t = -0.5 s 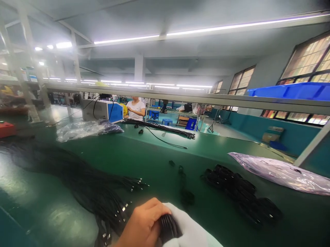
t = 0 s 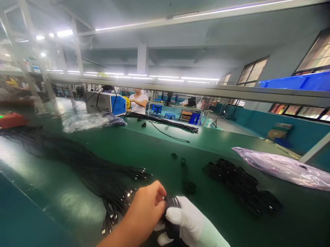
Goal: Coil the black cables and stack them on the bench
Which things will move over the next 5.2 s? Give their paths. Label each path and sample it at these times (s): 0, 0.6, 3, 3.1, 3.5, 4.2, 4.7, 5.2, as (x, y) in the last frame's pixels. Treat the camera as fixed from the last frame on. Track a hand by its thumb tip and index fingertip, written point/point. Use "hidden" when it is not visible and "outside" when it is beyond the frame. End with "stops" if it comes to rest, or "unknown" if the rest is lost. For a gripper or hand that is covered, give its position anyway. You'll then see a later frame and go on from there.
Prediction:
black cable: (172, 216) (168, 218) (177, 203) (175, 205) (174, 202) (188, 204) (176, 204) (175, 198)
small black elastic band: hidden hidden (178, 205) (180, 212) (178, 207) (176, 197) hidden hidden
left hand: (159, 202)/(164, 199) (159, 205)/(160, 204) (171, 223)/(181, 196) (171, 224)/(177, 202) (168, 213)/(170, 204) (169, 190)/(173, 188) (167, 193)/(177, 195) (168, 192)/(175, 183)
right hand: (168, 213)/(158, 214) (162, 220)/(156, 222) (169, 215)/(165, 186) (168, 215)/(165, 184) (172, 213)/(168, 181) (186, 219)/(177, 193) (181, 199)/(167, 198) unknown

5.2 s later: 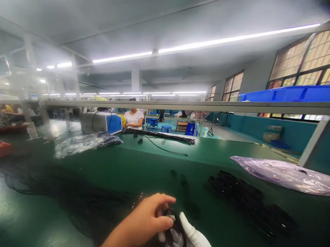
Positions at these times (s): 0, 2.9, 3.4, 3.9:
black cable: hidden (84, 191) (98, 203) (176, 233)
left hand: (166, 222)/(174, 209) (76, 196)/(85, 195) (86, 203)/(96, 201) (178, 218)/(180, 224)

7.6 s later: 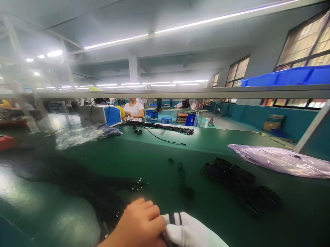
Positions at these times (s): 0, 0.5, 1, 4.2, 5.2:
black cable: (173, 221) (176, 217) (179, 213) (168, 226) (167, 222)

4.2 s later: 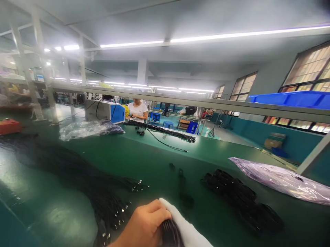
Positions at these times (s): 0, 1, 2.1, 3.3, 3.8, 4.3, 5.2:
black cable: (171, 233) (170, 228) (221, 209) hidden (196, 212) (185, 219) hidden
small black elastic band: hidden hidden hidden hidden (174, 209) (164, 209) (178, 230)
left hand: (160, 222)/(173, 226) (157, 232)/(160, 224) (168, 207)/(173, 211) (168, 229)/(168, 224) (168, 220)/(175, 216) (159, 217)/(166, 202) (174, 225)/(173, 227)
right hand: outside/(161, 207) (164, 217)/(157, 222) (214, 195)/(207, 192) unknown

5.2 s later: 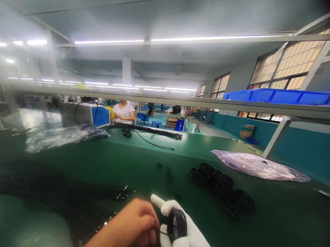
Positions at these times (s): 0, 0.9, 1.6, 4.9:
left hand: (158, 228)/(158, 230) (162, 211)/(156, 208) (158, 223)/(153, 227) unknown

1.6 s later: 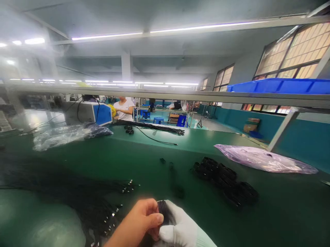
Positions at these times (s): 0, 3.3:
right hand: (163, 232)/(155, 216) (167, 234)/(155, 239)

